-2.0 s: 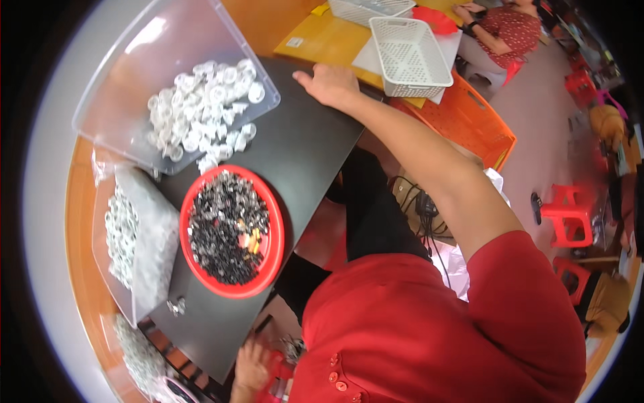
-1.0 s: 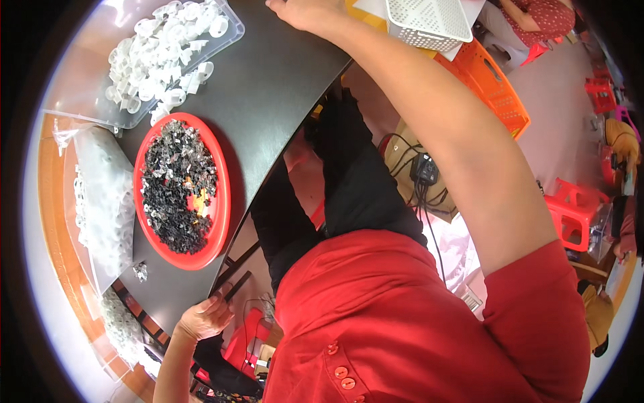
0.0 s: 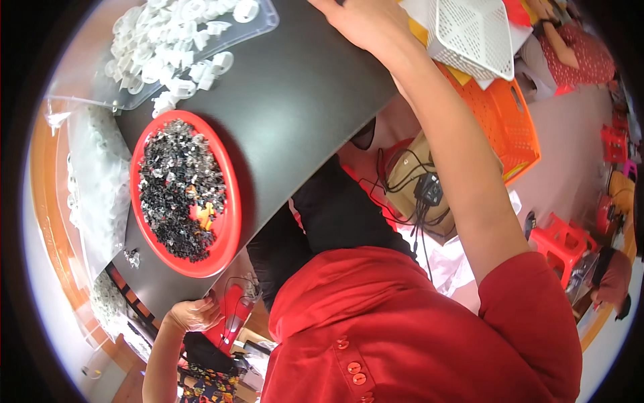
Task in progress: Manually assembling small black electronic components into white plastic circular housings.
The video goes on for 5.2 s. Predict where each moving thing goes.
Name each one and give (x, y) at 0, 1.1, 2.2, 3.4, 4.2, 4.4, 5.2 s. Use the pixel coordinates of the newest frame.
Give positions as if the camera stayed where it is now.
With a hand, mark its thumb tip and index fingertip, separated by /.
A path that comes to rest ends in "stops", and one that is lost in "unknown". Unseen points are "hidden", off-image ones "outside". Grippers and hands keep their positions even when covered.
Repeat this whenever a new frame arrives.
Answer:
white plastic circular housing: (222, 61) (222, 61) (241, 63) (171, 251) (169, 251) (172, 249) (177, 266)
left hand: (218, 314)/(209, 304) (219, 295)/(211, 291) (255, 288)/(247, 291) (178, 257)/(175, 252) (166, 260)/(160, 236) (169, 256)/(163, 233) (167, 253)/(170, 245)
right hand: (315, 0)/(351, 9) outside (251, 65)/(238, 51) (171, 237)/(174, 232) (197, 184)/(192, 181) (202, 187)/(199, 181) (164, 246)/(162, 240)

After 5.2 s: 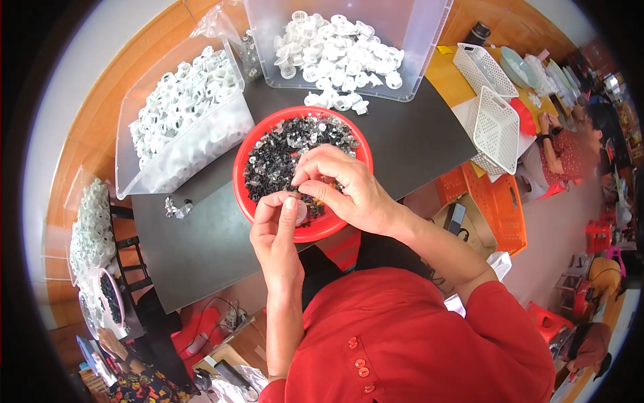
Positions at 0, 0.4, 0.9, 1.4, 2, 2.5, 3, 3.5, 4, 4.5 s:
white plastic circular housing: (298, 212) (295, 208) (302, 195) (299, 198) (290, 200) (266, 205) (278, 211) (294, 209) (301, 212) (302, 203)
left hand: (289, 199)/(292, 195) (289, 202)/(291, 196) (286, 196)/(294, 180) (283, 199)/(291, 185) (285, 204)/(282, 185) (260, 210)/(254, 187) (273, 208)/(274, 197) (301, 204)/(302, 204) (289, 204)/(300, 195) (290, 207)/(297, 186)
right hand: (306, 187)/(304, 183) (306, 191)/(314, 187) (317, 197)/(321, 197) (313, 196)/(312, 186) (305, 200)/(304, 193) (334, 189)/(335, 184) (335, 191)/(332, 193) (317, 197)/(318, 196) (315, 203)/(314, 198) (314, 206)/(317, 200)

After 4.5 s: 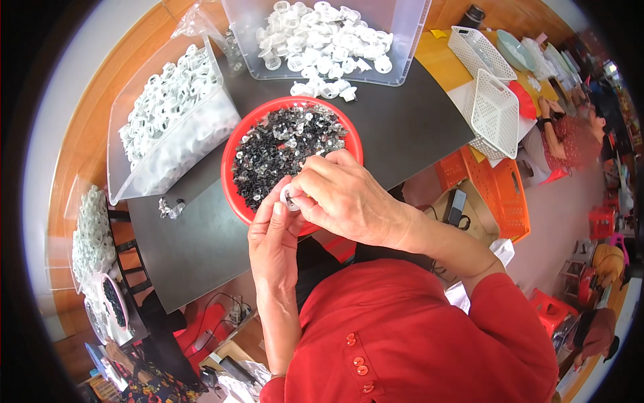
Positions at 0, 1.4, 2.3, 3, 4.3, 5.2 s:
white plastic circular housing: (348, 94) (348, 94) (348, 94) (348, 93) (298, 175) (250, 213)
left hand: (277, 202)/(284, 180) (276, 200)/(289, 178) (135, 156)/(184, 115) unknown
right hand: (301, 199)/(302, 194) (300, 202)/(306, 196) (337, 167)/(338, 161) (344, 104)/(346, 88) (313, 188)/(295, 156) (324, 166)/(319, 160)

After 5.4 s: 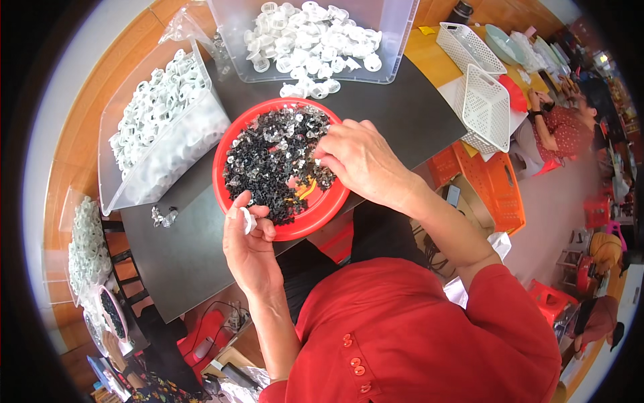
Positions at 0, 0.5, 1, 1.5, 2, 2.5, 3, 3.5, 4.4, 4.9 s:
white plastic circular housing: (248, 220) (260, 219) (266, 219) (276, 217) (273, 217) (271, 216) (282, 201) (286, 191) (217, 112) (168, 66)
small metal contact clip: hidden hidden hidden (284, 192) (277, 193) (276, 196) (280, 198) (286, 193) (223, 117) (170, 65)
left hand: (233, 211)/(246, 195) (243, 209)/(259, 201) (252, 208)/(268, 204) (284, 200)/(280, 192) (275, 200)/(280, 195) (270, 202)/(276, 199) (259, 201)/(273, 179) (277, 200)/(274, 172) (215, 123)/(214, 87) (168, 76)/(171, 57)
right hand: (329, 160)/(326, 158) (319, 156)/(314, 153) (303, 170)/(300, 166) (289, 186)/(282, 183) (285, 190)/(279, 187) (287, 193)/(289, 187) (292, 193)/(295, 186) (300, 194)/(299, 190) (234, 115)/(231, 106) (185, 61)/(179, 53)

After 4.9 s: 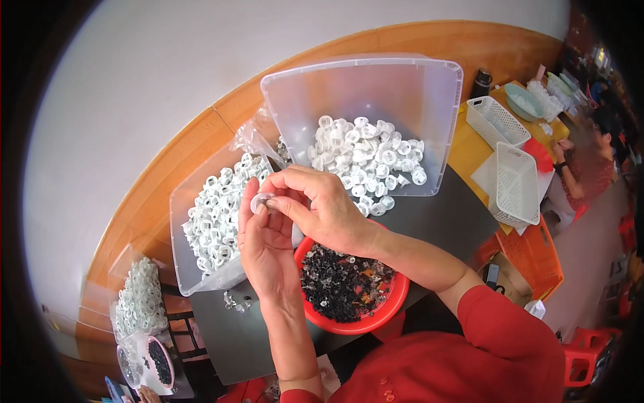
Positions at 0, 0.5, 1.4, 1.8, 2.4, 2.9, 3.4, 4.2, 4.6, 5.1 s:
white plastic circular housing: (263, 204) (260, 200) (259, 207) (251, 208) (262, 209) (288, 211) (263, 206) hidden hidden hidden
left hand: (261, 209)/(255, 183) (250, 204)/(251, 179) (249, 215)/(260, 180) (239, 218)/(253, 179) (240, 220)/(260, 176) (283, 206)/(295, 187) (271, 206)/(268, 196) (263, 196)/(263, 194) (261, 198)/(268, 200) (263, 199)/(269, 202)
right hand: (277, 201)/(269, 192) (274, 194)/(270, 193) (372, 281)/(374, 276) (372, 276)/(373, 273) (371, 281)/(373, 277) (360, 245)/(361, 242) (283, 191)/(278, 197) (278, 190)/(279, 186) (285, 192)/(282, 185) (287, 198)/(287, 195)

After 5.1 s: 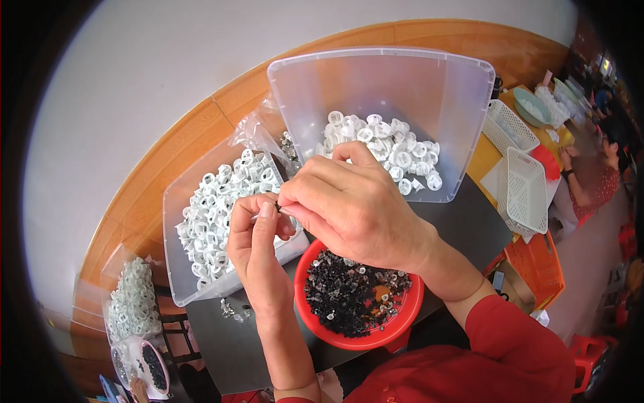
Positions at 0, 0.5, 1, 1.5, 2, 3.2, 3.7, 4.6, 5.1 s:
white plastic circular housing: hidden (281, 201) (282, 196) (281, 195) (280, 195) (287, 191) (286, 188) hidden hidden
left hand: (267, 205)/(273, 209) (260, 203)/(276, 177) (261, 201)/(277, 174) unknown
right hand: (295, 206)/(297, 203) (304, 194)/(306, 193) (297, 199)/(303, 197) (299, 196)/(307, 193) (295, 199)/(303, 197) (303, 198)/(305, 191) (318, 167)/(320, 162) (313, 164)/(318, 157) (374, 216)/(371, 209)

